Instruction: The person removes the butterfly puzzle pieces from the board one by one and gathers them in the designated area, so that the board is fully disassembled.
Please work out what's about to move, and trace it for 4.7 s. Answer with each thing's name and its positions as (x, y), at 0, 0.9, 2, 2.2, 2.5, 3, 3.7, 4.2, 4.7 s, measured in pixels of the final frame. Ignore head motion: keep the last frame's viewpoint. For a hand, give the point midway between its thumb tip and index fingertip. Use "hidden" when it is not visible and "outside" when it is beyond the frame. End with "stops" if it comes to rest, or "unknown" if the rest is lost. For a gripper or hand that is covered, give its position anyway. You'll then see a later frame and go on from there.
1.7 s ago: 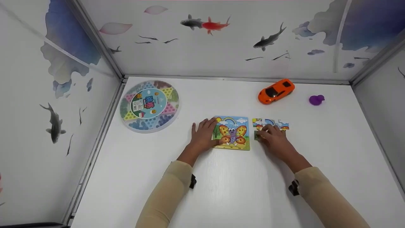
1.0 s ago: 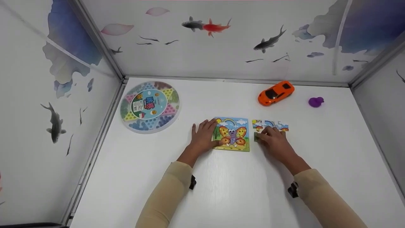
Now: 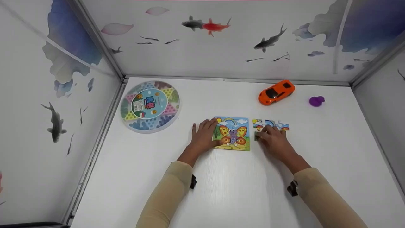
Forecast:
right hand: (260, 139) (241, 136) (232, 134) stops

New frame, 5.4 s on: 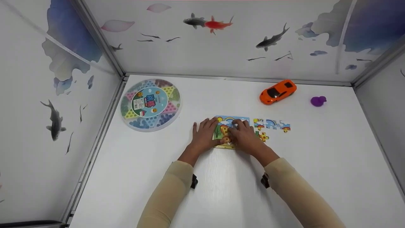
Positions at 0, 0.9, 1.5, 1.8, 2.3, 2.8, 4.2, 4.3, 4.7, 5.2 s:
purple butterfly face puzzle piece: (231, 132) (233, 132) (235, 132) (239, 130) (252, 130) (265, 134) (271, 135) stops
right hand: (232, 136) (235, 138) (241, 140) (244, 140) (253, 138) (265, 141) (271, 143) stops

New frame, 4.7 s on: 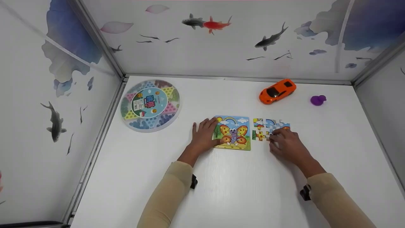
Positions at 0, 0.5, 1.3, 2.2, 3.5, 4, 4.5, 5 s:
right hand: (271, 142) (271, 142) (248, 137) (243, 133) stops

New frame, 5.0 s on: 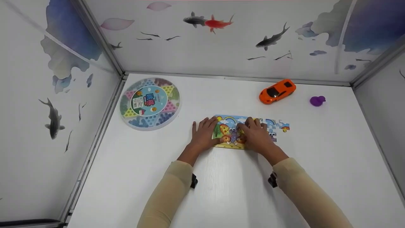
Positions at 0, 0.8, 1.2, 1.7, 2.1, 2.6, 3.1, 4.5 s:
yellow spotted wing puzzle piece: (242, 130) (246, 130) (254, 132) (270, 136) (283, 137) stops
right hand: (243, 134) (248, 135) (256, 136) (271, 139) (283, 141) (286, 141) (287, 140) (251, 137)

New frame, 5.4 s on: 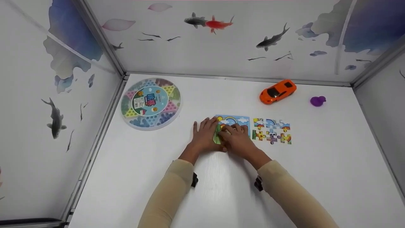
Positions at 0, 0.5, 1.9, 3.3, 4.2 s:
green corner puzzle piece with orange wing: (218, 141) (218, 141) (218, 141) (240, 139) (258, 145)
right hand: (223, 139) (221, 142) (220, 141) (240, 142) (260, 151)

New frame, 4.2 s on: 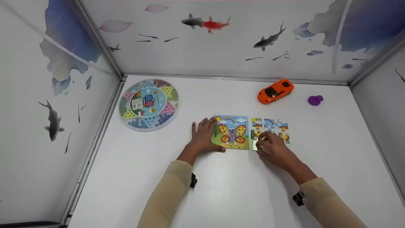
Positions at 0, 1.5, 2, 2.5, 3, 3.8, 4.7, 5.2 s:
right hand: (259, 150) (257, 152) (257, 152) (252, 148) (234, 142) (231, 140) stops

